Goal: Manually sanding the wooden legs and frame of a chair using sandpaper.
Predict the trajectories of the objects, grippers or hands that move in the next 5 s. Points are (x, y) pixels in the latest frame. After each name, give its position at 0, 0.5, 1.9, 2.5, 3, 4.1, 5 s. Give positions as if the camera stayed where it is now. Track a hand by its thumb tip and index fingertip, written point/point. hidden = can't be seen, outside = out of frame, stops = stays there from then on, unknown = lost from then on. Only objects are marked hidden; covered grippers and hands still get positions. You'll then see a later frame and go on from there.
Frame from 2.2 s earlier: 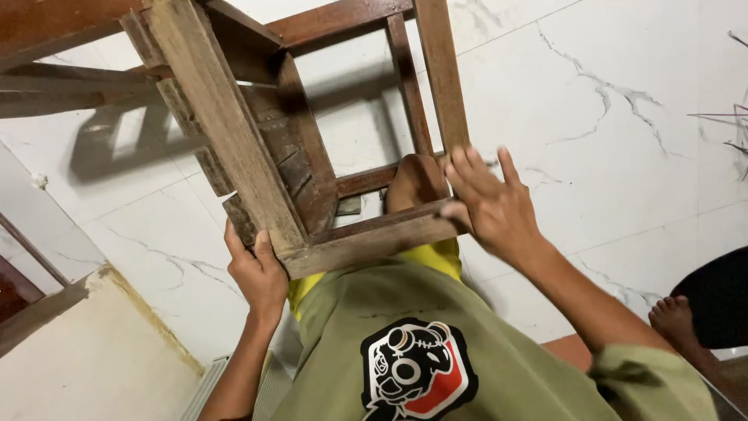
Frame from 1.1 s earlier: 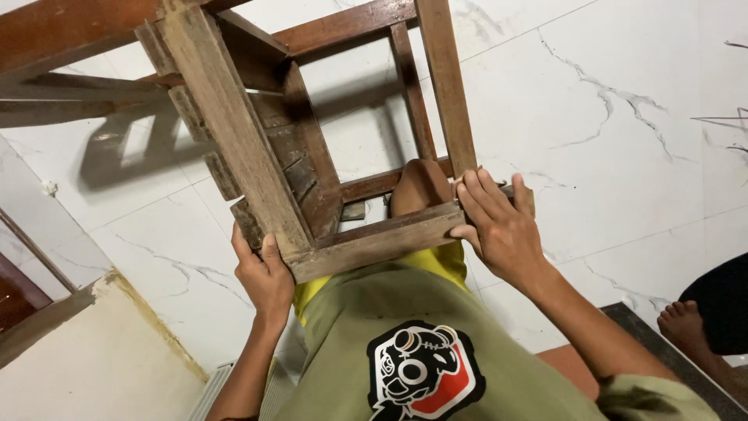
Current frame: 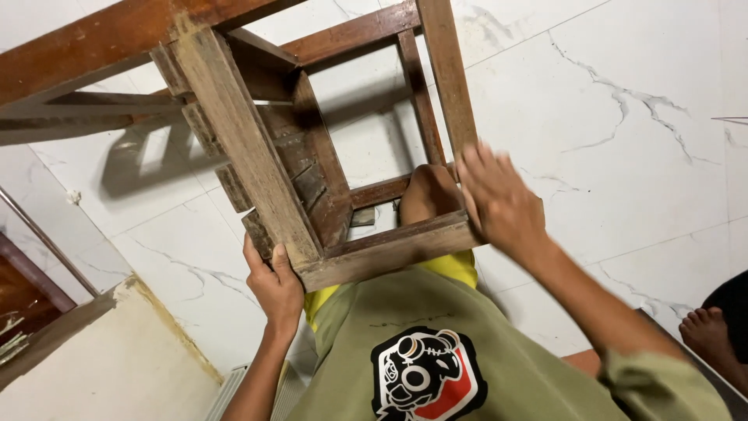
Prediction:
wooden chair: (292, 143) (280, 154) (285, 153) (282, 147) (277, 143) (281, 134) (277, 137)
small piece of sandpaper: (466, 164) (441, 60) (455, 123) hidden hidden (429, 45) (430, 49)
right hand: (459, 188)/(455, 162) (437, 90)/(431, 60) (438, 164)/(448, 121) (425, 75)/(421, 33) (418, 39)/(419, 35) (466, 88)/(419, 44) (423, 88)/(417, 52)

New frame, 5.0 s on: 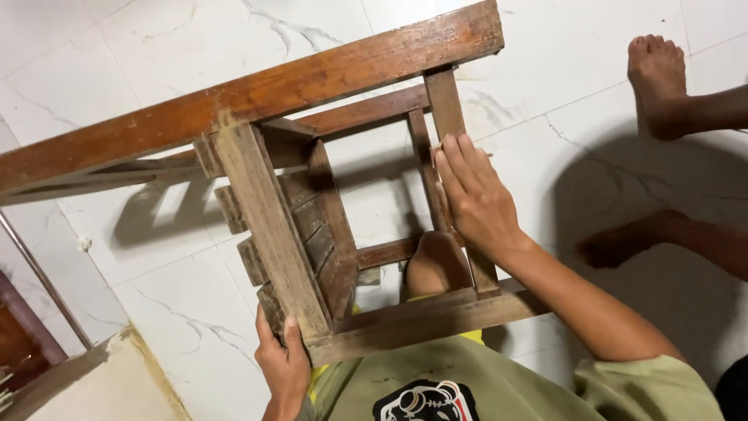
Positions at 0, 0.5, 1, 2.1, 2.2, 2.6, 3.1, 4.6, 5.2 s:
wooden chair: (298, 210) (302, 206) (305, 210) (306, 226) (305, 222) (301, 234) (299, 236) stops
small piece of sandpaper: (448, 151) (453, 145) (456, 163) (471, 230) (483, 282) (476, 271) (486, 290) (470, 232) (459, 195)
right hand: (441, 182)/(437, 154) (460, 179)/(440, 151) (447, 196)/(446, 164) (453, 271)/(460, 230) (462, 322)/(470, 281) (460, 307)/(466, 267) (470, 330)/(477, 285) (453, 261)/(458, 228) (447, 212)/(449, 192)

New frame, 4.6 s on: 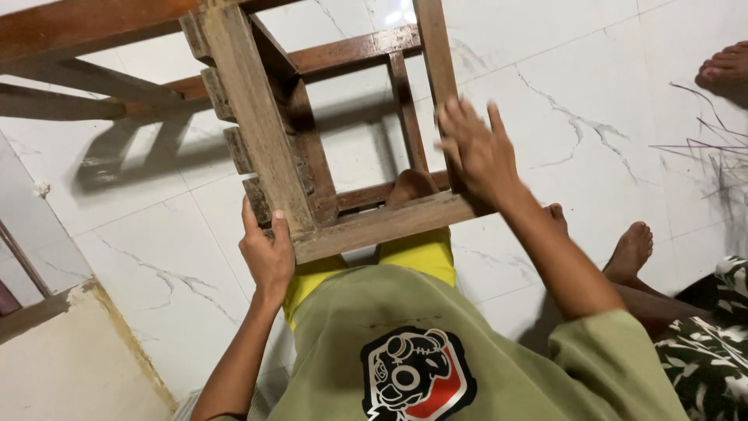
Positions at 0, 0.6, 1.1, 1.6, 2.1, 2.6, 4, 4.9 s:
wooden chair: (284, 120) (283, 119) (290, 111) (283, 112) (278, 108) (276, 112) (283, 121) (284, 141)
small piece of sandpaper: (449, 112) (439, 82) (435, 71) (440, 100) (428, 52) outside (459, 167) (455, 185)
right hand: (433, 142)/(438, 112) (428, 98)/(430, 81) (430, 88)/(428, 70) (436, 117)/(431, 101) (422, 73)/(421, 51) (429, 1)/outside (439, 186)/(445, 168) (457, 202)/(450, 179)

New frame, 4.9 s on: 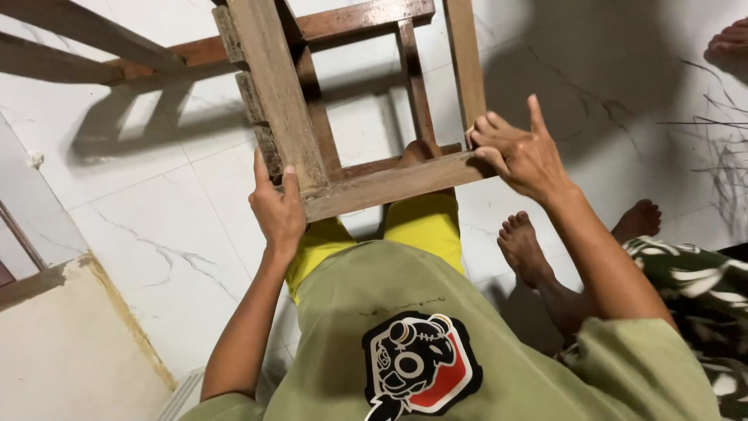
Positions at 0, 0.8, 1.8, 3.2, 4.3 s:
wooden chair: (298, 82) (300, 74) (306, 71) (312, 87) (306, 141)
small piece of sandpaper: (475, 134) (478, 119) (477, 119) (467, 94) (310, 196)
left hand: (287, 168)/(255, 147) (287, 162)/(256, 142) (283, 161)/(259, 140) (292, 156)/(264, 132) (268, 171)/(254, 148)
right hand: (477, 151)/(468, 130) (482, 124)/(488, 80) (469, 124)/(484, 112) (463, 93)/(469, 84) (310, 182)/(309, 182)

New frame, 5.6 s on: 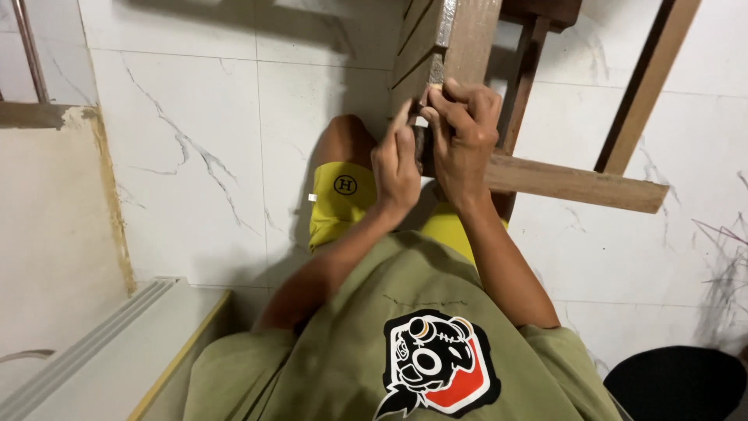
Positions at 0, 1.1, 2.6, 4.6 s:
wooden chair: (479, 64) outside (486, 9) outside
small piece of sandpaper: (434, 94) (431, 65) (436, 64) hidden
left hand: (403, 131)/(408, 102) (414, 111)/(417, 79) (420, 117)/(421, 82) (417, 115)/(416, 85)
right hand: (427, 104)/(432, 88) (428, 69)/(431, 69) (433, 66)/(438, 77) outside

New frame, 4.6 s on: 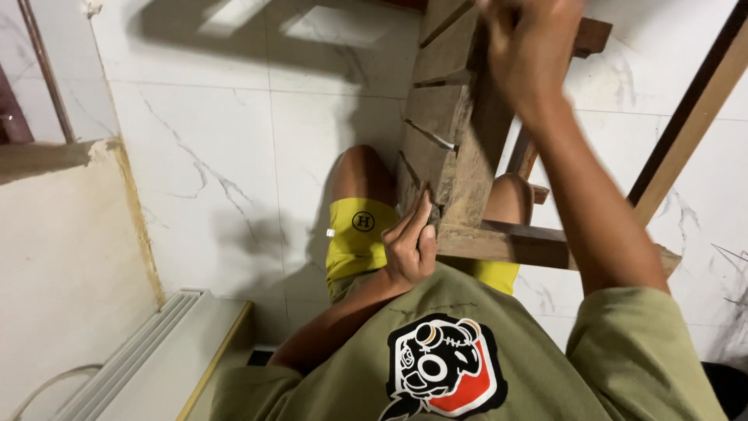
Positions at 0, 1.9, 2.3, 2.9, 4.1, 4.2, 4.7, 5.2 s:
wooden chair: (479, 111) (465, 161) (463, 154) (480, 146) (479, 162) (480, 149) (479, 159) (480, 161)
small piece of sandpaper: hidden hidden hidden (436, 171) (432, 206) (440, 158) (419, 259) (420, 228)
left hand: (428, 229)/(428, 195) (428, 239)/(428, 203) (427, 237)/(424, 207) (420, 237)/(426, 205) (416, 239)/(426, 209) (415, 244)/(425, 213) (435, 254)/(425, 205) (439, 251)/(425, 200)

